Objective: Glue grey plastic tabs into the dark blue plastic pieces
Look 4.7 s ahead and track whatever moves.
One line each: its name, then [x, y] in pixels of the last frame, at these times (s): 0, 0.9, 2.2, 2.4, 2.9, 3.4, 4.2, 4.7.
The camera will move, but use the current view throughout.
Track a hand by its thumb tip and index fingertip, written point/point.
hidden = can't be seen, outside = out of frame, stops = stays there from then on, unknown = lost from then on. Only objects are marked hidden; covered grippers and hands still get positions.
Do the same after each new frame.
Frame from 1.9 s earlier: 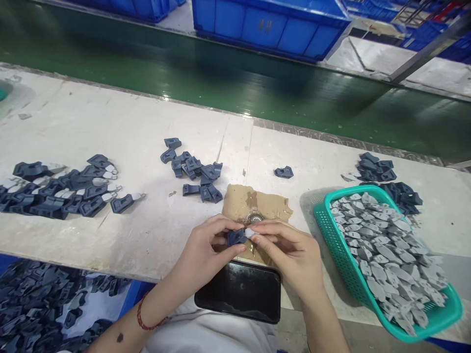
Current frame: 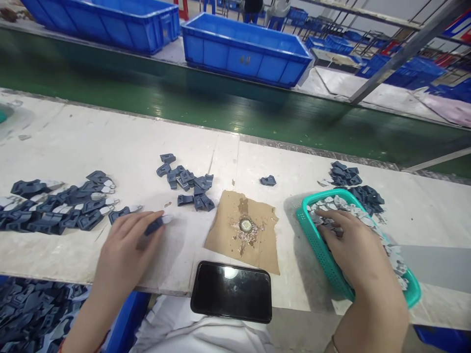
dark blue plastic piece with grey tab: [155, 226] [129, 221] stops
dark blue plastic piece: [185, 200] [185, 200] [208, 235] [218, 237] [225, 238] stops
grey plastic tab: hidden [275, 219] [242, 229] [242, 229] [255, 230] [242, 233] [241, 233] [239, 234]
left hand: [164, 227]/[167, 216] [217, 253]/[222, 245] [213, 235]/[213, 227] [223, 238]/[220, 231] [229, 238]/[230, 232] [231, 243]/[231, 229] [231, 240]/[238, 234] [231, 240]/[240, 232]
right hand: [320, 221]/[312, 215] [278, 217]/[274, 212] [248, 235]/[242, 232] [248, 234]/[243, 232] [256, 231]/[261, 232] [245, 231]/[245, 229] [242, 233]/[244, 230] [242, 234]/[241, 236]

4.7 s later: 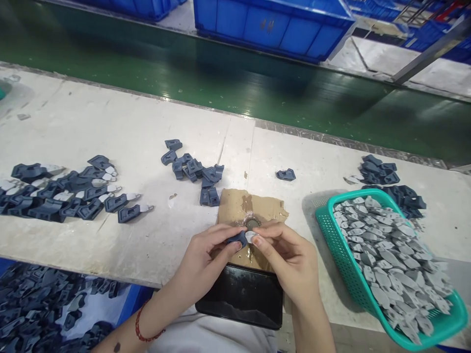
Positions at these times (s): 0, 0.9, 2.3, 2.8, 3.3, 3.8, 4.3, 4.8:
dark blue plastic piece: [238, 238] [234, 248] hidden hidden hidden hidden [133, 209] [133, 209]
grey plastic tab: [250, 236] [247, 242] hidden hidden hidden hidden [148, 202] [148, 202]
dark blue plastic piece: [169, 157] [169, 157] [169, 157] [171, 156] [177, 178] [172, 189] [226, 226] [233, 234]
grey plastic tab: hidden hidden hidden hidden [348, 214] [293, 220] [286, 225] [283, 218]
left hand: [240, 241]/[251, 232] [247, 251]/[254, 251] [161, 190]/[160, 168] [173, 161]/[182, 146] [179, 182]/[184, 162] [172, 196]/[174, 174] [237, 232]/[235, 219] [242, 241]/[242, 229]
right hand: [254, 237]/[253, 239] [252, 236]/[256, 255] [339, 221]/[327, 217] [338, 225]/[322, 216] [355, 212]/[343, 200] [298, 215]/[292, 219] [285, 223]/[283, 222] [281, 219]/[278, 217]

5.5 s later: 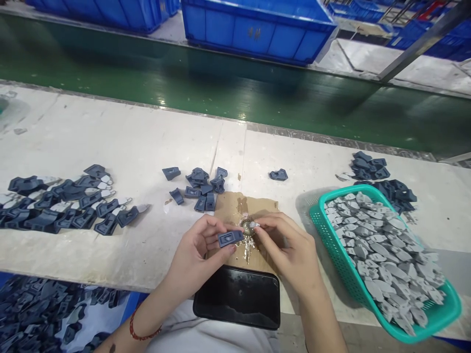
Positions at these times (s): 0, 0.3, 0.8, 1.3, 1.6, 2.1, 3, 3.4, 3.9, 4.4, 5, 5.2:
dark blue plastic piece: [230, 238] [230, 237] [230, 238] [232, 241] [232, 242] [232, 244] [230, 248] [218, 251] [175, 248] [127, 209] stops
grey plastic tab: [253, 226] [252, 225] [264, 228] [250, 238] [245, 239] [245, 240] [244, 244] [229, 258] [186, 252] hidden hidden hidden
grey plastic tab: hidden hidden hidden hidden hidden hidden hidden hidden hidden [292, 233] [277, 230] [274, 229]
left hand: [237, 243]/[224, 238] [236, 242]/[238, 230] [235, 241]/[242, 232] [243, 247]/[237, 237] [243, 249]/[236, 240] [244, 248]/[239, 237] [240, 249]/[244, 249] [236, 261]/[230, 259] [192, 242]/[186, 249] [146, 199]/[138, 182] [169, 175]/[171, 172] [180, 188]/[176, 180]
right hand: [258, 228]/[253, 230] [257, 230]/[253, 232] [268, 223]/[270, 231] [254, 232]/[259, 244] [248, 233]/[254, 246] [248, 234]/[253, 246] [246, 243]/[250, 257] [330, 224]/[325, 221] [334, 227]/[338, 231] [294, 232]/[292, 219] [277, 229]/[273, 221] [277, 226]/[274, 224]

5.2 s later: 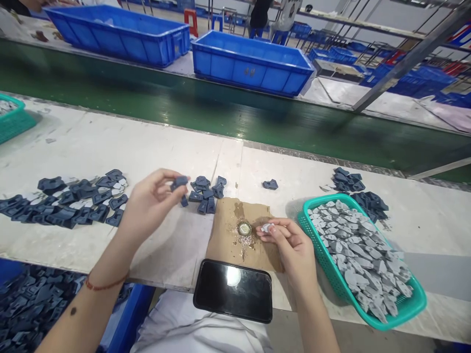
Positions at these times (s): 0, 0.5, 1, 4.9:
dark blue plastic piece: [180, 181] [229, 238] [229, 236] hidden
grey plastic tab: [266, 228] [247, 226] [250, 225] hidden
left hand: [190, 189]/[186, 184] [234, 243]/[238, 235] [230, 238]/[239, 229] [209, 244]/[203, 254]
right hand: [268, 224]/[267, 225] [251, 225]/[247, 227] [252, 223]/[251, 227] unknown

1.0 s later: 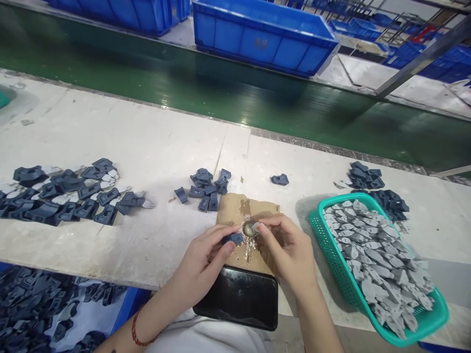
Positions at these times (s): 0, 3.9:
left hand: [234, 242]/[244, 231] [211, 249]/[203, 259]

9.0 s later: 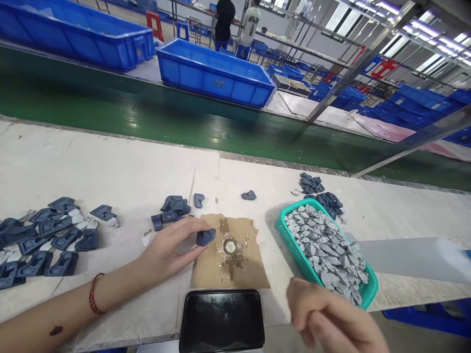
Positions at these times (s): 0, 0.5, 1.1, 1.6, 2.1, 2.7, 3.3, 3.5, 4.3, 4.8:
dark blue plastic piece: [205, 236] [207, 239] [200, 236] [194, 233] stops
left hand: [201, 240]/[211, 231] [203, 241]/[214, 233] [207, 271]/[217, 265] [222, 326]/[217, 307] [215, 318]/[211, 314] [220, 299]/[214, 277] [211, 319]/[198, 302] [211, 325]/[192, 304] [216, 310]/[231, 297] [214, 305]/[227, 293]

